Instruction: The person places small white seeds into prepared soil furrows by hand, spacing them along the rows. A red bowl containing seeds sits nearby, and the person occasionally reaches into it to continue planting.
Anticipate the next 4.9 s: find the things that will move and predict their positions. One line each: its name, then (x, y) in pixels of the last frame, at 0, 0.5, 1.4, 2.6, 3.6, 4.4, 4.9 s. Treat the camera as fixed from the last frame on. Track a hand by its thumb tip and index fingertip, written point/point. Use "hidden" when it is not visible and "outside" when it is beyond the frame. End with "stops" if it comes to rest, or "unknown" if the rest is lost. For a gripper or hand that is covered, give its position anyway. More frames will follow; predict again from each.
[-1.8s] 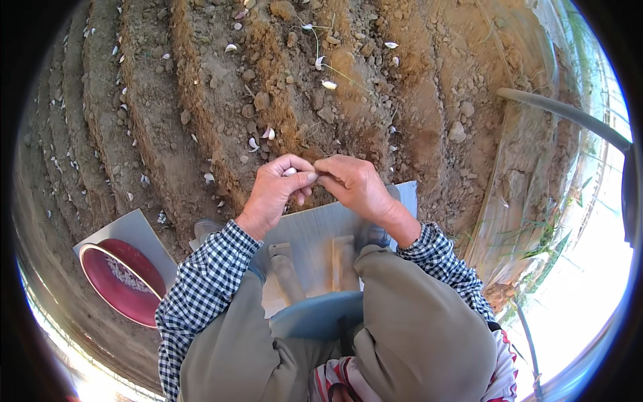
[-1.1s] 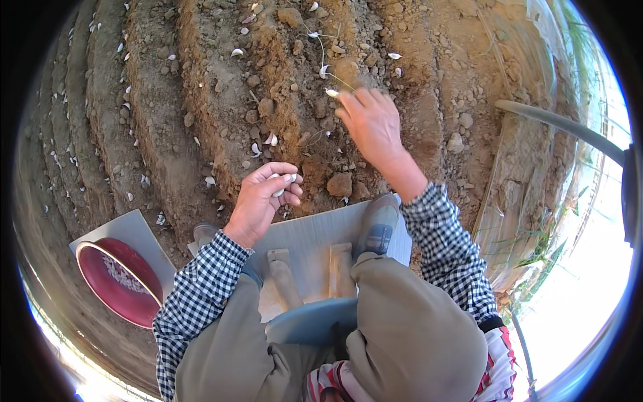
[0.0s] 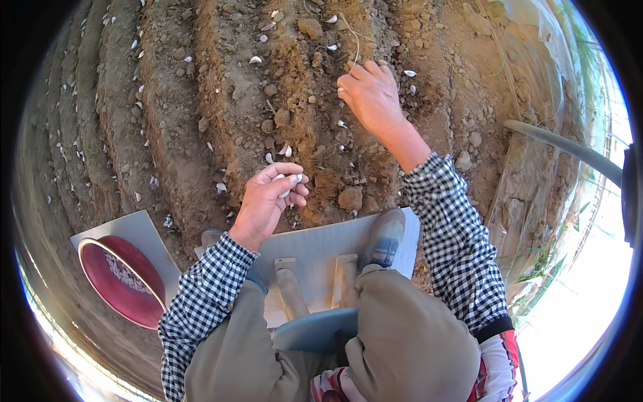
handful of garlic cloves: (289, 184) (293, 173) (249, 250) (273, 210) (280, 215) (283, 207) (296, 163)
left hand: (292, 178)/(301, 170) (309, 174)/(310, 172) (257, 239)/(262, 243) (277, 185)/(288, 194) (283, 196)/(294, 200) (287, 187)/(298, 190) (286, 138)/(308, 135)
right hand: (345, 91)/(346, 91) (324, 188)/(324, 175) (354, 168)/(354, 161) (407, 137)/(407, 135) (402, 116)/(402, 113) (395, 88)/(399, 88) (326, 172)/(321, 158)

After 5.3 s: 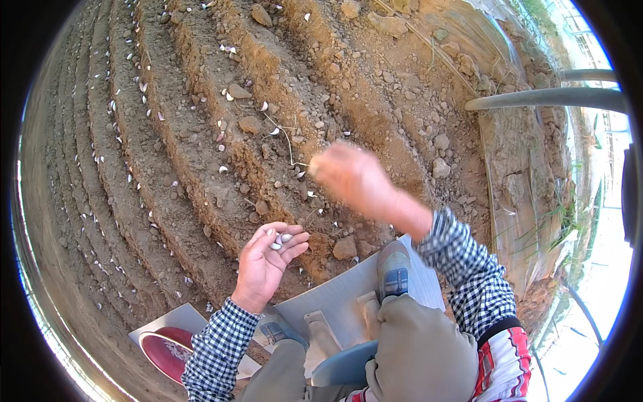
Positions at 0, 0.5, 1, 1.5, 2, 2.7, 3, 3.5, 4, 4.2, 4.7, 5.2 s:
handful of garlic cloves: (279, 240) (273, 233) (270, 230) (267, 226) (274, 234) (257, 254) (243, 258) (235, 257) (234, 258) (233, 261) (245, 244) (266, 238)
white garlic clove: (264, 107) (264, 107) (264, 107) (264, 107) (264, 107) (285, 83) (294, 74) (309, 61) hidden hidden hidden hidden
left hand: (273, 231)/(286, 226) (261, 222)/(277, 214) (258, 220)/(274, 209) (253, 214)/(272, 203) (259, 217)/(282, 205) (242, 239)/(261, 227) (228, 244)/(245, 234) (220, 244)/(236, 234) (218, 246)/(235, 234) (217, 247)/(234, 234) (223, 229)/(247, 218) (257, 222)/(276, 210)
right hand: (320, 177)/(322, 172) (319, 134)/(318, 127) (319, 148)/(319, 143) (323, 114)/(319, 112) (301, 141)/(305, 139) (266, 113)/(262, 109) (279, 89)/(282, 88) (311, 62)/(311, 58) (282, 133)/(286, 130) (284, 131)/(287, 128) (263, 164)/(262, 162) (283, 164)/(279, 158)

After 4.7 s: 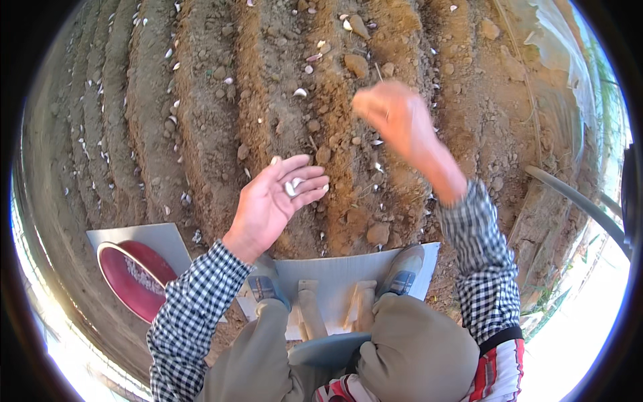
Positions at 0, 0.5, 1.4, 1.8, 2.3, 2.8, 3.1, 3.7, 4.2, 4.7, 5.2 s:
handful of garlic cloves: (292, 187) (321, 192) hidden hidden hidden hidden hidden hidden hidden hidden hidden
white garlic clove: (308, 193) (308, 193) (308, 193) (308, 193) (308, 193) (308, 193) (308, 193) (308, 193) (308, 193) (308, 193) (320, 184)
left hand: (275, 159)/(307, 159) (324, 171)/(343, 165) (316, 157)/(348, 166) (304, 171)/(338, 181) (272, 223)/(303, 227) (273, 220)/(306, 224) (282, 225)/(312, 232) (285, 233)/(312, 240) (291, 230)/(317, 237) (307, 218)/(307, 204) (305, 189)/(309, 184)
right hand: (359, 112)/(358, 109) (379, 124)/(379, 116) (336, 202)/(334, 190) (382, 145)/(377, 138) (386, 135)/(381, 129) (395, 134)/(393, 127) (382, 106)/(382, 105) (324, 83)/(328, 77) (382, 128)/(385, 124) (334, 185)/(334, 184) (336, 217)/(336, 214)

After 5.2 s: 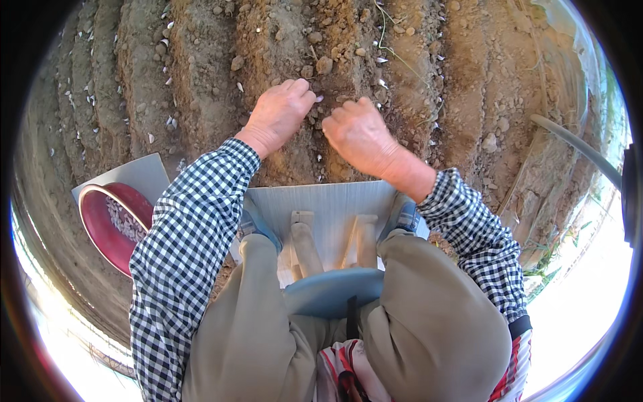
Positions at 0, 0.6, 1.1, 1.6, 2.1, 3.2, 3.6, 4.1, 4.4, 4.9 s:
white garlic clove: (318, 98) (300, 101) hidden hidden hidden hidden hidden hidden hidden hidden
left hand: (301, 107)/(307, 101) (299, 99)/(305, 98) (314, 121)/(318, 118) (323, 156)/(329, 143) (254, 135)/(260, 123) (245, 120)/(254, 109) (246, 121)/(252, 113) (251, 130)/(253, 120) (261, 155)/(261, 145) (266, 165)/(267, 159)
right hand: (335, 136)/(335, 134) (328, 104)/(328, 102) (343, 105)/(337, 98) (324, 85)/(324, 85) (270, 85)/(268, 82) (259, 67)/(257, 62) (258, 87)/(261, 84) (256, 58)/(252, 55) outside (242, 87)/(246, 80)

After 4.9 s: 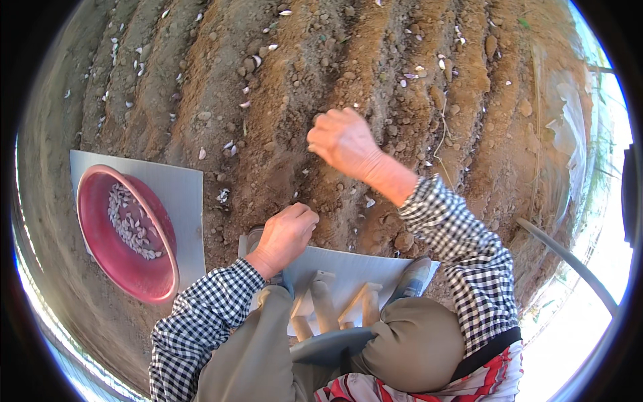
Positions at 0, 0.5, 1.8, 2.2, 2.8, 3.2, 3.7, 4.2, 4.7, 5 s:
handful of garlic cloves: hidden hidden hidden hidden hidden (132, 204) (366, 188) (354, 216) (348, 186) (356, 182)
white garlic clove: hidden hidden hidden hidden hidden hidden hidden (401, 190) (394, 157) (389, 139)
left hand: (311, 226)/(315, 221) (255, 196)/(257, 186) (133, 216)/(117, 213) (131, 227)/(131, 230) (156, 191)/(151, 182) (113, 176)/(122, 191) (364, 170)/(363, 187) (361, 195)/(369, 205) (346, 171)/(362, 166) (353, 171)/(367, 164)
right hand: (313, 148)/(320, 143) (355, 107)/(356, 105) (379, 131)/(377, 122) (412, 179)/(410, 171) (392, 210)/(390, 204) (390, 197)/(388, 189) (374, 196)/(375, 179) (395, 192)/(387, 188) (382, 144)/(383, 143) (367, 187)/(373, 181)

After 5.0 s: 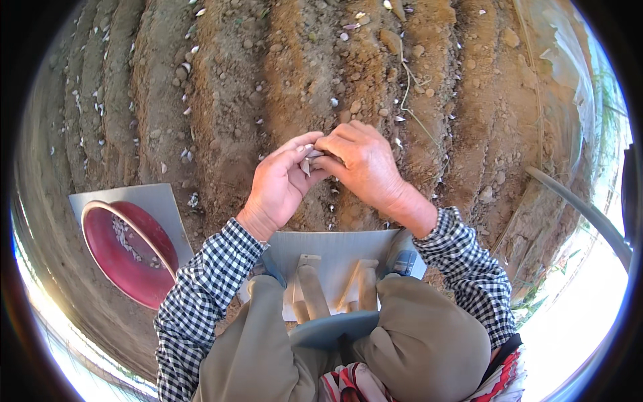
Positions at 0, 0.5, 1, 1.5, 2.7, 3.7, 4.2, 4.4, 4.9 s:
handful of garlic cloves: (308, 158) (293, 159) (279, 160) (276, 160) (267, 163) (248, 169) (247, 173) (242, 174) hidden
left hand: (300, 147)/(319, 135) (320, 142)/(324, 141) (275, 136)/(290, 139) (272, 134)/(288, 137) (261, 141)/(277, 144) (241, 145)/(256, 147) (241, 151)/(255, 150) (232, 151)/(246, 151) (273, 116)/(290, 123)
right hand: (320, 161)/(325, 153) (335, 140)/(338, 134) (343, 74)/(347, 72) (348, 42)/(349, 46) (344, 46)/(347, 42) (351, 19)/(352, 21) (344, 17)/(343, 14) (335, 13)/(336, 16) (296, 117)/(290, 109)

